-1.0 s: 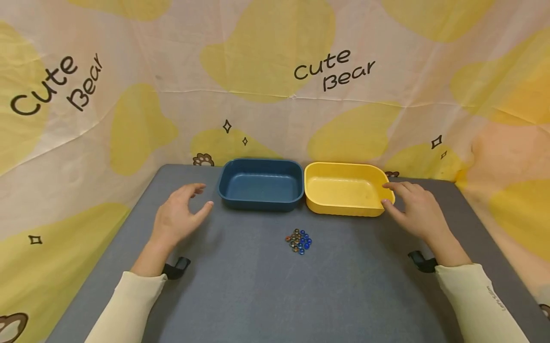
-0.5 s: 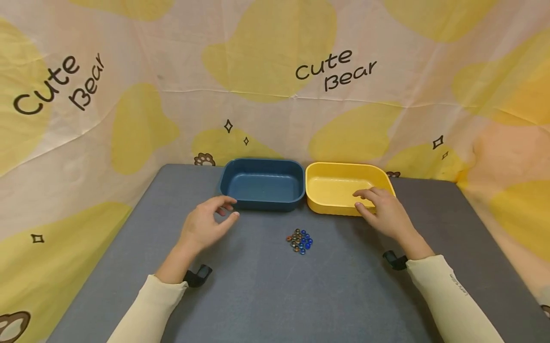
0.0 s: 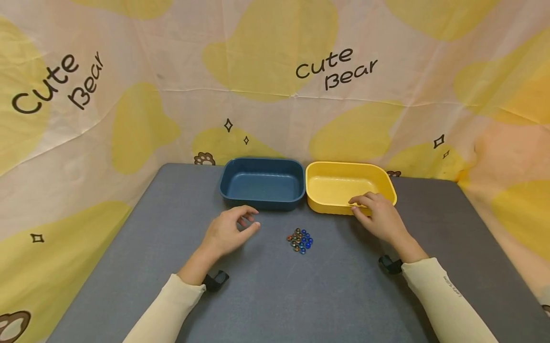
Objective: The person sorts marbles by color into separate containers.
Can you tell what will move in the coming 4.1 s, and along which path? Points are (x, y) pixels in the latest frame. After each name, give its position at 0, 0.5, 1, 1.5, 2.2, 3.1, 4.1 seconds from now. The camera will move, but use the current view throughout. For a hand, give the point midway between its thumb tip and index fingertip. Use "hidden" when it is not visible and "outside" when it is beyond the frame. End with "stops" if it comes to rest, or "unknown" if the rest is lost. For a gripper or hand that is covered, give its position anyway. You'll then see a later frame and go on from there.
red marble: (290, 239) (290, 239) (290, 239) (290, 237) (290, 237) (289, 236) (282, 201)
left hand: (255, 220) (274, 225) (286, 235) (286, 238) (286, 239) (285, 239) (278, 203)

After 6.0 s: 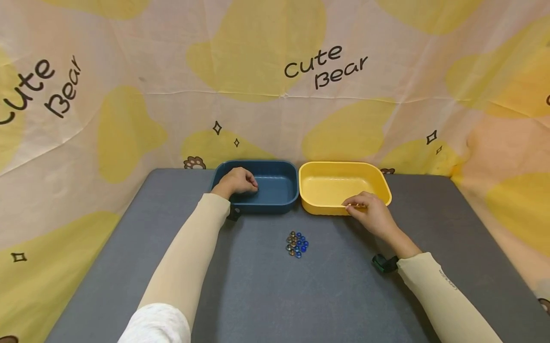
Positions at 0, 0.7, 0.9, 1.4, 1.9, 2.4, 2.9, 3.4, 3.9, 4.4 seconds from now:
red marble: (257, 188) (258, 188) (284, 182) stops
left hand: (254, 190) (255, 188) (256, 186) (255, 185) (251, 191) (256, 201) (271, 225) (282, 247) stops

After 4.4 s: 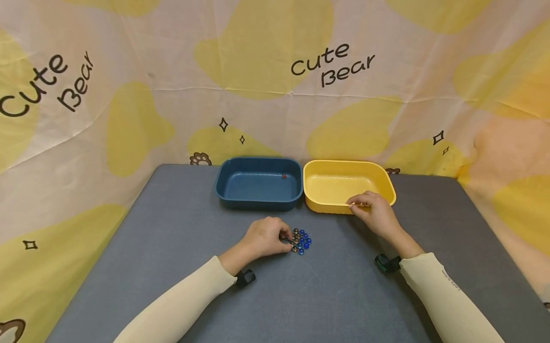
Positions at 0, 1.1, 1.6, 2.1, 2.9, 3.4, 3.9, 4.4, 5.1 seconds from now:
dark amber marble: (291, 244) (288, 238) (280, 206) (272, 185) (264, 186) (264, 188) (264, 188) hidden hidden
left hand: (288, 246) (284, 238) (276, 209) (269, 188) (261, 188) (261, 189) (262, 190) (262, 180) (263, 181)

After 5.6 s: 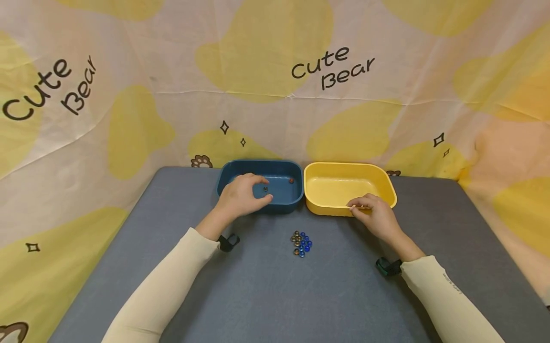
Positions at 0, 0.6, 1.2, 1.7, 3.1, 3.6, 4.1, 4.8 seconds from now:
left hand: (267, 191) (272, 205) (286, 227) (289, 237) (292, 241) (292, 241) (291, 240) (289, 236)

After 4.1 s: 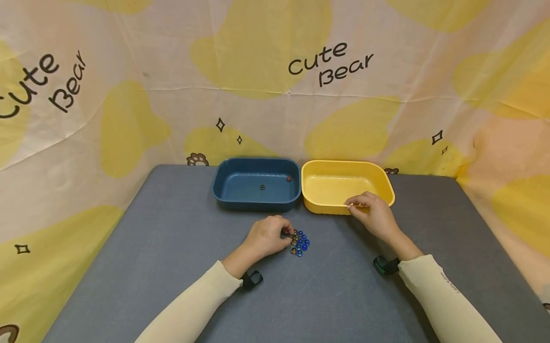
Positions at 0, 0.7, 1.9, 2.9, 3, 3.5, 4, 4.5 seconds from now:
dark amber marble: (290, 236) (289, 234) (264, 190) (257, 185) (257, 185) (256, 187) (256, 186) hidden
left hand: (288, 239) (286, 236) (260, 193) (254, 187) (254, 187) (253, 189) (254, 186) (253, 180)

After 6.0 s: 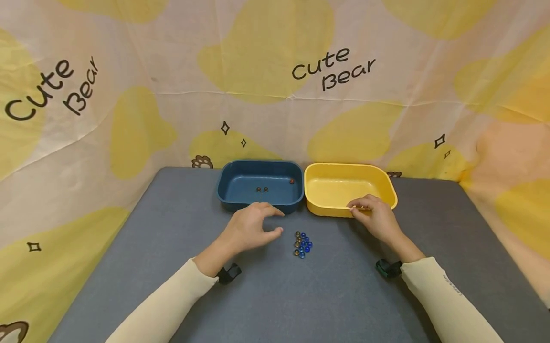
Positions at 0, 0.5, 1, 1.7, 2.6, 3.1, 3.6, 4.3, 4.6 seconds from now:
amber marble: (297, 252) (297, 252) (297, 252) (296, 251) (290, 240) (279, 220) (262, 197) (253, 182) (254, 185)
left hand: (280, 225) (295, 249) (294, 253) (293, 253) (286, 241) (274, 221) (259, 200) (250, 185) (250, 186)

